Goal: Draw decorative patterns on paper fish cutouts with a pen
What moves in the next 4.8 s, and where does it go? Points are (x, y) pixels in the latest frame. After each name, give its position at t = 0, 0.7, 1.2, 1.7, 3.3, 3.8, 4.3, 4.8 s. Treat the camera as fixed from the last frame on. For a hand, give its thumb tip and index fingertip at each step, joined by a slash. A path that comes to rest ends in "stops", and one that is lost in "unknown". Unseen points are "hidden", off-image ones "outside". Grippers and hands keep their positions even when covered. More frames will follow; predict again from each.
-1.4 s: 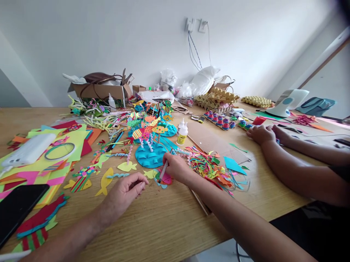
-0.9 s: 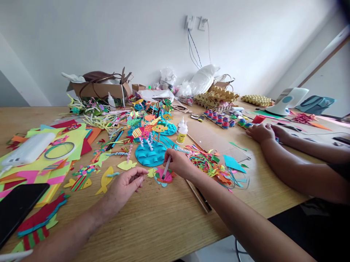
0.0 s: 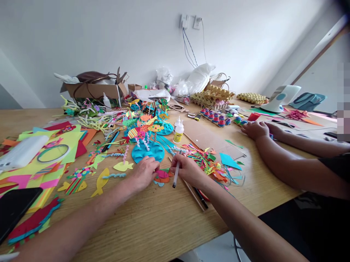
clear pen with black ends: (177, 173) (150, 185) (143, 187) (140, 195) hidden hidden (208, 213) (181, 190)
pink paper fish cutout: (161, 174) (139, 193) (131, 188) (130, 196) (133, 195) (133, 194) (133, 193) (132, 197)
left hand: (158, 173)/(157, 174) (142, 185)/(140, 188) (133, 189)/(130, 194) (131, 189)/(125, 191) (130, 197)/(131, 204) (124, 199)/(134, 201) (127, 203)/(132, 205) (125, 205)/(128, 203)
right hand: (172, 170)/(173, 168) (141, 182)/(143, 177) (136, 187)/(140, 181) (138, 192)/(139, 186) unknown

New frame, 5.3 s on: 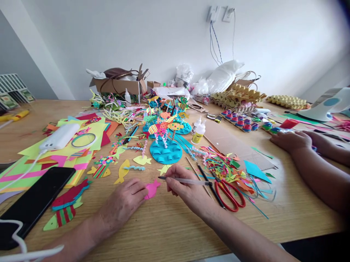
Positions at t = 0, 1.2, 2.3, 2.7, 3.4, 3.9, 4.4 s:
clear pen with black ends: (185, 180) (171, 188) (168, 190) stops
left hand: (146, 194)/(149, 195) (142, 202)/(151, 194) stops
right hand: (166, 180)/(167, 181) (156, 189)/(155, 190) (153, 191)/(150, 190) (152, 190)/(150, 191) (153, 192)/(151, 194) stops

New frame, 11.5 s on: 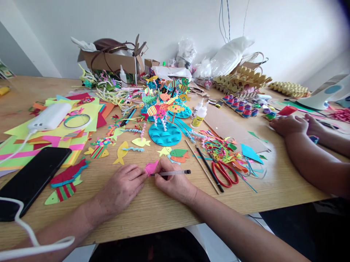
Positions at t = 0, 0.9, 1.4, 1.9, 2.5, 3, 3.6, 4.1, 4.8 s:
clear pen with black ends: (171, 172) (171, 172) (172, 171) (173, 163) (174, 169) (173, 169) (173, 170) (175, 168) (177, 168)
right hand: (157, 176)/(158, 176) (157, 175)/(159, 176) (159, 176)/(160, 177) (159, 171)/(161, 170) (159, 173)/(160, 174) (159, 174)/(160, 174) (160, 174)/(162, 174) (162, 173)/(163, 172) (162, 162)/(159, 164)

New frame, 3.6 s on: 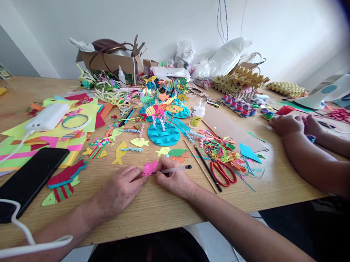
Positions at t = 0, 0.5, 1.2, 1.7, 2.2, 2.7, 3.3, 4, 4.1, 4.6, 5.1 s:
clear pen with black ends: (172, 170) (174, 168) (175, 168) (165, 172) (163, 161) (166, 160) (164, 167) (167, 165) (166, 164) (164, 161) (165, 160)
pink paper fish cutout: (150, 168) (150, 169) (148, 169) (145, 168) (142, 164) (140, 165) (140, 160) stops
left hand: (143, 181)/(150, 178) (142, 184)/(150, 178) (141, 183)/(149, 179) (139, 179)/(146, 173) (133, 176)/(141, 170) (133, 182)/(141, 172) (133, 177)/(139, 165) (123, 166)/(129, 157) (123, 166)/(130, 156) (130, 175)/(140, 165) (131, 176)/(139, 168)
right hand: (158, 174)/(160, 174) (160, 172)/(161, 172) (160, 162)/(157, 164) (153, 167)/(149, 165) (149, 158)/(146, 158) (152, 162)/(149, 162) stops

